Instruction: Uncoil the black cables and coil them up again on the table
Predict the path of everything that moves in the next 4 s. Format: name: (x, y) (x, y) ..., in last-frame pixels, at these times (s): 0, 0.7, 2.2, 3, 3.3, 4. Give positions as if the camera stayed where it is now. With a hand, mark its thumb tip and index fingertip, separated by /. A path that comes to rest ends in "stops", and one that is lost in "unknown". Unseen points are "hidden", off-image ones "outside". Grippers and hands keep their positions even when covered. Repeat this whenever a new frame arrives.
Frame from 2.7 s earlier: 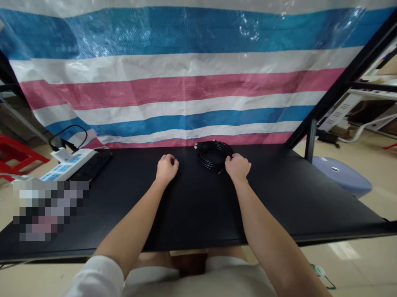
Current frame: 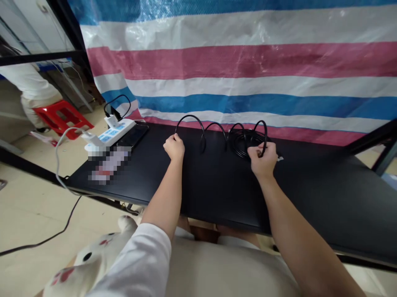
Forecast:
black cable: (218, 134) (225, 131) (231, 134) (219, 143) (219, 144) (217, 149)
left hand: (174, 135)/(179, 138) (181, 135)/(184, 137) (204, 133)/(204, 137) (217, 134)/(205, 140) (205, 128)/(206, 139) (222, 166)/(214, 146)
right hand: (247, 144)/(257, 148) (262, 128)/(257, 139) (231, 139)/(241, 147) (224, 142)/(230, 150) (224, 145)/(230, 146) (226, 147)/(228, 141)

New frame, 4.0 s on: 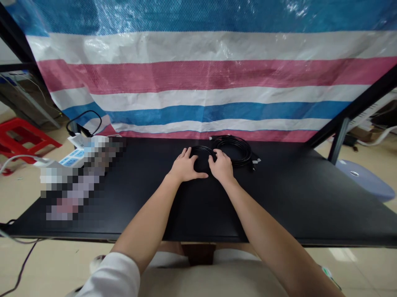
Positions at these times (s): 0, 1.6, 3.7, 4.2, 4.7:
black cable: (201, 159) (176, 148) stops
black cable: hidden (232, 150) (196, 131) (200, 133) (204, 153)
left hand: (207, 177)/(197, 157) (181, 158)/(186, 156) (112, 141)/(121, 149) (135, 138)/(140, 143) (123, 146)/(123, 149)
right hand: (209, 156)/(210, 150) (238, 153)/(243, 152) (257, 144)/(251, 146) (249, 152)/(249, 151) (297, 147)/(288, 150)

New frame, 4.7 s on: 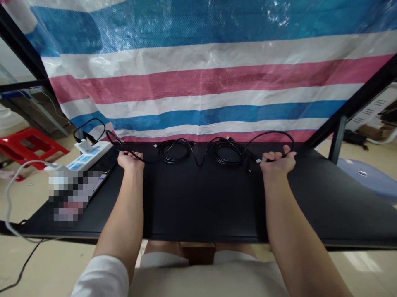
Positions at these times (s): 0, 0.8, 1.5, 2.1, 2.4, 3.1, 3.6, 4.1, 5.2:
black cable: (200, 155) (201, 141) (204, 147) (213, 142) (212, 144) (200, 157) (183, 153) (171, 148) (174, 151)
right hand: (292, 147)/(282, 150) (234, 141)/(235, 154) (234, 147)/(238, 147) (220, 148)/(225, 157) (216, 149)/(221, 159) (203, 160)/(211, 165) (198, 156)/(200, 157) (182, 147)/(185, 147) (244, 155)/(245, 156)

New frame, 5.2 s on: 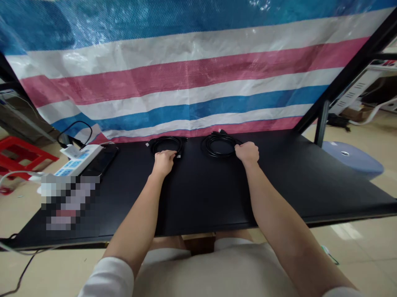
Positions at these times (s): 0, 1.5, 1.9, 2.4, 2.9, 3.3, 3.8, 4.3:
black cable: (220, 145) (219, 138) (207, 141) (197, 142) (192, 137) (194, 138) (196, 136) (191, 137)
left hand: (173, 155)/(179, 154) (187, 153)/(179, 138) (193, 152)/(190, 145) (156, 133)/(158, 150) (125, 140)/(132, 150) (111, 150)/(115, 156) (131, 143)/(134, 148) (154, 137)/(155, 144)
right hand: (235, 146)/(236, 147) (239, 133)/(233, 132) (219, 139)/(214, 138) (240, 139)/(238, 139) (237, 141)/(240, 143) (276, 136)/(265, 139) (249, 127)/(252, 135) (218, 142)/(222, 144)

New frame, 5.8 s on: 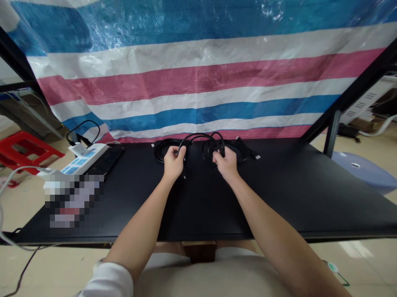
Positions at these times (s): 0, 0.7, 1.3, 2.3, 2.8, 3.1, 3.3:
black cable: (203, 145) (201, 159) (182, 153) (170, 148) stops
left hand: (186, 145)/(181, 151) (194, 157)/(189, 156) (175, 146)/(164, 150) (177, 160)/(181, 154) (178, 158)/(183, 155) (179, 154)/(179, 150) (177, 154)/(180, 151)
right hand: (210, 150)/(216, 156) (206, 155)/(213, 161) (195, 155)/(197, 157) (203, 141)/(203, 143) (244, 151)/(247, 151) (235, 155)/(243, 155) (240, 155)/(243, 155)

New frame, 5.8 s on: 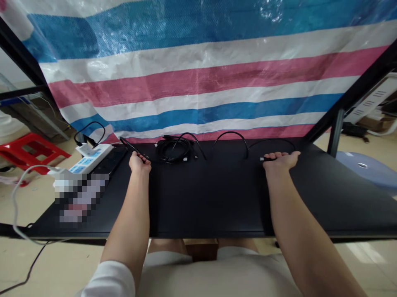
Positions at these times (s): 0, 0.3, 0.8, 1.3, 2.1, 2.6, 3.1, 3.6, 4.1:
black cable: (208, 147) (209, 146) (210, 147) (218, 148) (210, 159) (203, 157) (176, 145) (171, 150) (186, 155)
left hand: (138, 152)/(137, 154) (154, 141)/(157, 148) (174, 145)/(176, 153) (190, 155)/(192, 157) (201, 159)/(199, 165) (197, 151)/(188, 159) (164, 143)/(155, 143) (161, 155)/(162, 149) (154, 153)/(155, 151)

